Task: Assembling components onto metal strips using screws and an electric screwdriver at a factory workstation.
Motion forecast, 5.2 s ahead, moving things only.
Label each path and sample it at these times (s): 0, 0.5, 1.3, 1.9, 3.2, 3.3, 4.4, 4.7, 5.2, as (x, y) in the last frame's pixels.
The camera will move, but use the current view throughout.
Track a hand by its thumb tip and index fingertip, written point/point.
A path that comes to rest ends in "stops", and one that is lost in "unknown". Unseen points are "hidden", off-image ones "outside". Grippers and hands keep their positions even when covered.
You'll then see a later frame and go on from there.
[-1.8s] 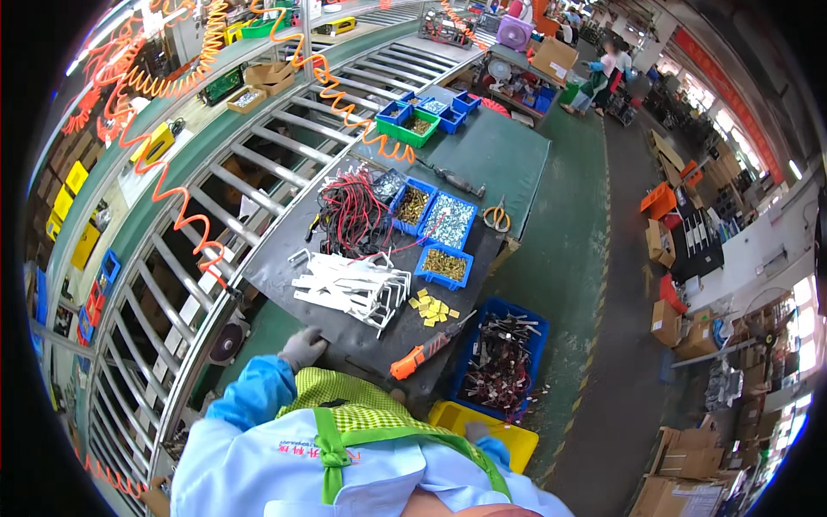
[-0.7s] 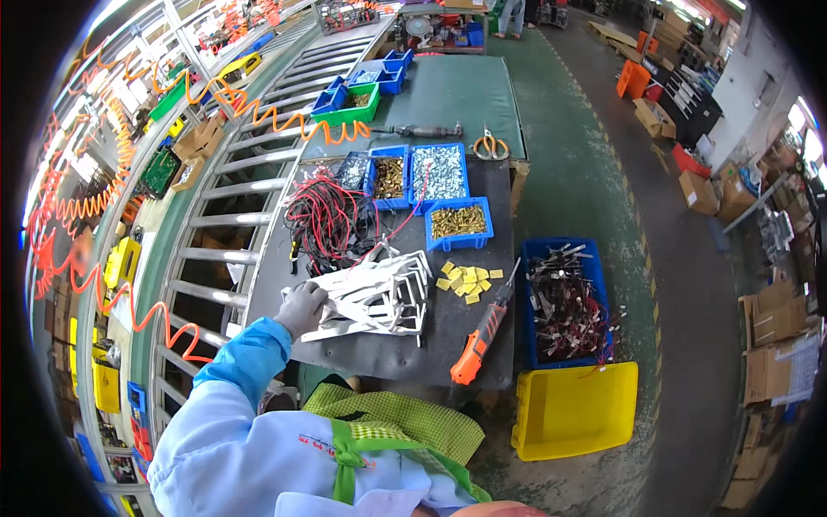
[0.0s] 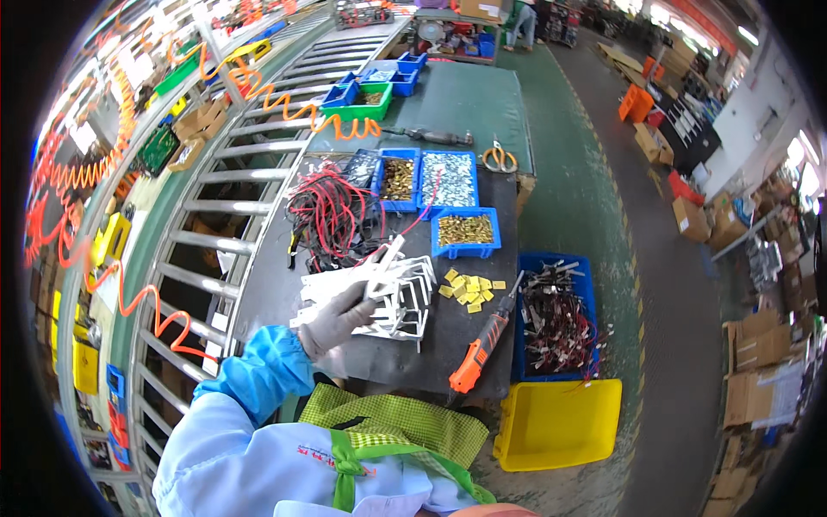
bent silver metal strip: (380, 271) (383, 393) (474, 465) (524, 424) (411, 164) (414, 160) outside (370, 3) (322, 54)
black component with red and black wires: hidden hidden hidden hidden (410, 237) (411, 232) (374, 128) (443, 233) (342, 234)
left hand: (373, 305)/(378, 289) (390, 409)/(405, 401) (343, 370)/(337, 334) (342, 374)/(342, 337) (368, 332)/(374, 316) (368, 332)/(375, 317) (374, 334)/(380, 317) (371, 323)/(375, 307) (351, 284)/(361, 264)
right hand: (542, 416)/(537, 414) (450, 437)/(448, 417) (451, 484)/(450, 464) (499, 439)/(499, 419) (422, 179)/(428, 176) (422, 176)/(428, 174) (382, 15)/(399, 6) (403, 33)/(423, 21) (308, 78)/(321, 44)

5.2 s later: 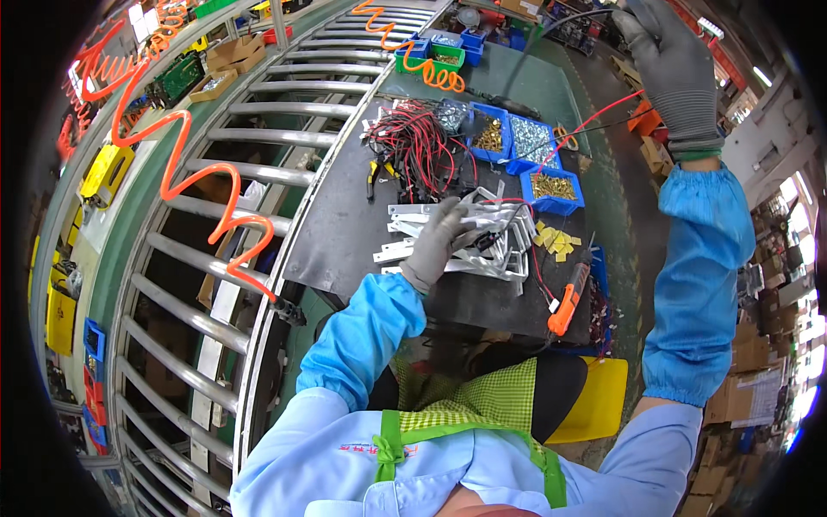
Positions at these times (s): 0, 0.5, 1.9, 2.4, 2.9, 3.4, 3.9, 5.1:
bent silver metal strip: (646, 19) (687, 116) (712, 280) (687, 359) (545, 337) (478, 330) (474, 342) (503, 300)
black component with red and black wires: (569, 136) (582, 275) (599, 330) (531, 378) (470, 308) (499, 289) (496, 292) (507, 310)
left hand: (461, 215)/(460, 200) (535, 297)/(549, 277) (558, 366)/(594, 324) (452, 382)/(469, 377) (446, 242)/(454, 253) (452, 236)/(478, 243) (468, 260)/(484, 260) (506, 317)/(514, 297)
right hand: (627, 21)/(639, 11) (678, 127)/(684, 103) (677, 302)/(679, 296) (652, 385)/(650, 381) (547, 364)/(534, 364) (479, 349)/(470, 356) (468, 370)/(465, 379) (491, 335)/(486, 325)

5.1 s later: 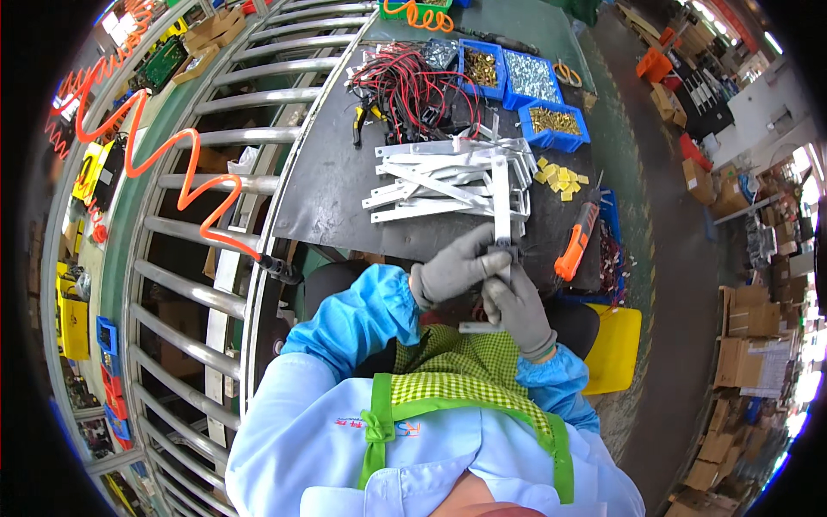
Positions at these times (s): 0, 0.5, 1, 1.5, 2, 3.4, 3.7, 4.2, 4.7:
bent silver metal strip: (503, 242) (492, 221) (449, 197) (466, 209) (477, 210) (491, 250) (494, 251) (490, 240) (483, 220)
black component with red and black wires: (507, 253) (504, 246) (480, 250) (491, 244) (483, 251) (489, 280) (492, 280) (500, 274) (479, 240)
small yellow pad: hidden hidden hidden hidden (525, 202) (485, 253) (487, 253) (486, 244) (478, 226)
left hand: (506, 260)/(515, 239) (496, 249)/(503, 224) (424, 206)/(467, 202) (463, 216)/(472, 213) (475, 227)/(482, 208) (481, 265)/(491, 252) (483, 265)/(491, 254) (484, 251)/(491, 244) (475, 236)/(486, 225)
right hand: (491, 281)/(486, 271) (485, 277)/(477, 266) (581, 210)/(587, 207) (561, 195)/(572, 187) (532, 202)/(528, 186) (499, 261)/(487, 242) (500, 261)/(491, 243) (514, 235)/(499, 201) (564, 121)/(570, 119)

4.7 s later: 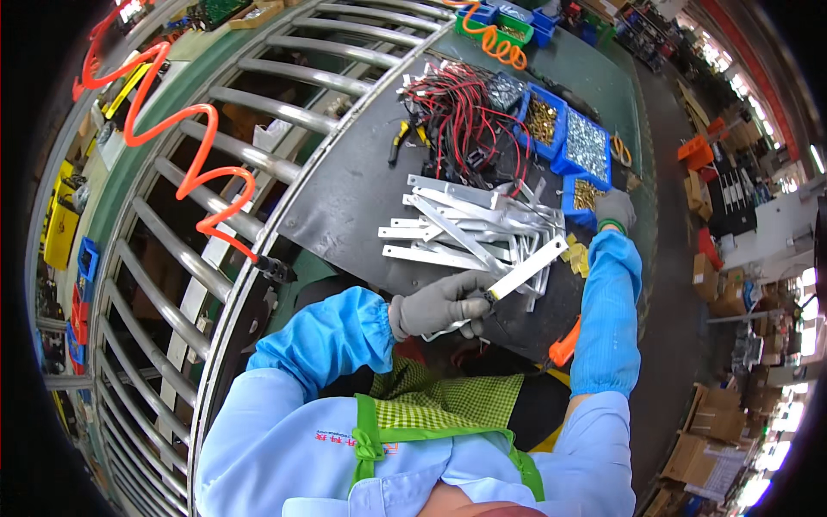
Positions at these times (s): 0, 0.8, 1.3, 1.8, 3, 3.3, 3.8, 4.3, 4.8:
bent silver metal strip: (499, 291) (498, 266) (499, 292) (499, 286) (505, 267) (503, 271) (501, 281) (503, 308) (483, 299)
black component with red and black wires: (488, 310) (485, 285) (477, 314) (486, 318) (493, 282) (487, 286) (488, 291) (493, 310) hidden
small yellow pad: (492, 295) (491, 268) (493, 292) (493, 288) (501, 268) (500, 273) hidden hidden hidden
brass screw: hidden (503, 288) (496, 293) (490, 297) (502, 273) (501, 278) (501, 288) (503, 309) hidden
orange electric screwdriver: (566, 345) (566, 345) (566, 345) (566, 345) (607, 427) (594, 421) (568, 423) (556, 417) (565, 350)
left hand: (487, 307)/(499, 294) (489, 285)/(495, 261) (486, 317)/(492, 281) (484, 309)/(491, 283) (498, 281)/(504, 262) (498, 287)/(501, 266) (497, 296)/(499, 274) (502, 318)/(504, 304) (479, 306)/(482, 287)
right hand: (603, 197)/(609, 195) (502, 301)/(520, 272) (479, 312)/(513, 287) (537, 306)/(560, 270) (590, 478)/(693, 397) (581, 473)/(666, 386) (539, 446)/(607, 381) (542, 386)/(550, 362) (578, 340)/(565, 322)

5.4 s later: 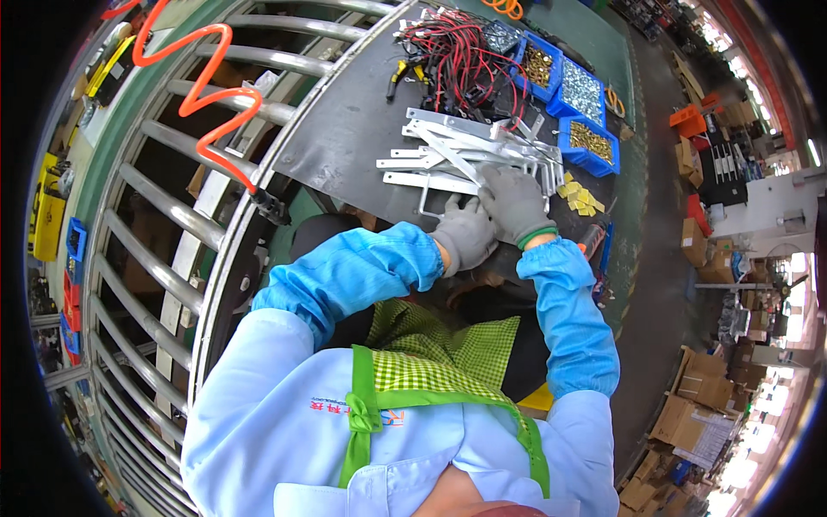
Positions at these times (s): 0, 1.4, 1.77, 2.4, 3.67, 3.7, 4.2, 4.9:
bent silver metal strip: hidden hidden hidden (706, 325) (518, 236) (517, 236) (503, 229) (492, 207)
black component with red and black wires: hidden hidden (697, 90) (457, 238) (532, 249) (533, 246) (523, 246) (503, 244)
left hand: (490, 246)/(491, 224) (518, 184)/(522, 174) (579, 199)/(576, 172) (472, 172)/(475, 180) (519, 230)/(534, 227) (523, 243)/(534, 236) (508, 228)/(521, 228) (490, 221)/(497, 209)

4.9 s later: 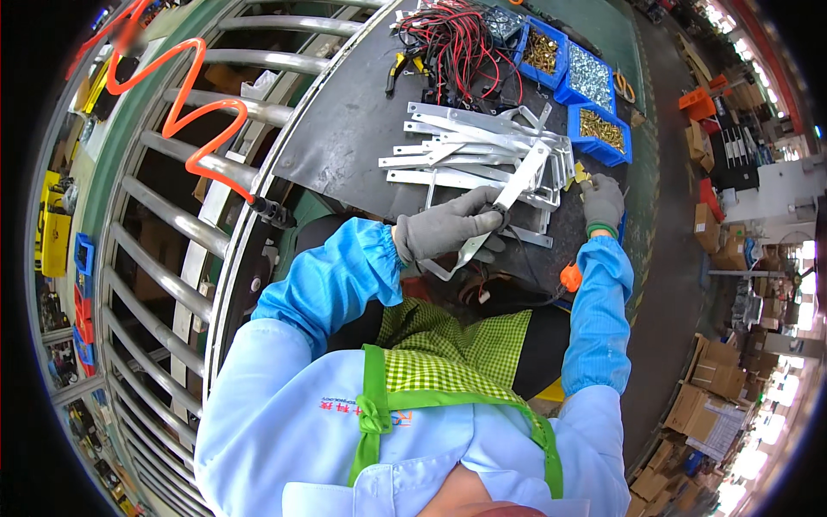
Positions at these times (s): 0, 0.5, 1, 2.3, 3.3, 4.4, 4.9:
bent silver metal strip: (503, 204) (500, 210) (508, 212) (513, 245) (504, 226) (504, 212) (508, 202)
black component with red and black wires: (514, 243) (499, 246) (503, 251) (498, 276) (503, 259) (503, 237) (495, 225)
small yellow pad: hidden (601, 172) (524, 206) (505, 248) (501, 230) (500, 216) (502, 208)
left hand: (501, 220)/(508, 206) (501, 231)/(510, 203) (503, 228)/(508, 209) (494, 265)/(509, 246) (497, 235)/(505, 227) (499, 224)/(504, 214) (497, 221)/(503, 201)
right hand: (583, 185)/(594, 183) (604, 178)/(604, 171) (532, 210)/(537, 198) (515, 256)/(512, 237) (618, 147)/(621, 132) (615, 121)/(618, 119) (510, 223)/(520, 202)

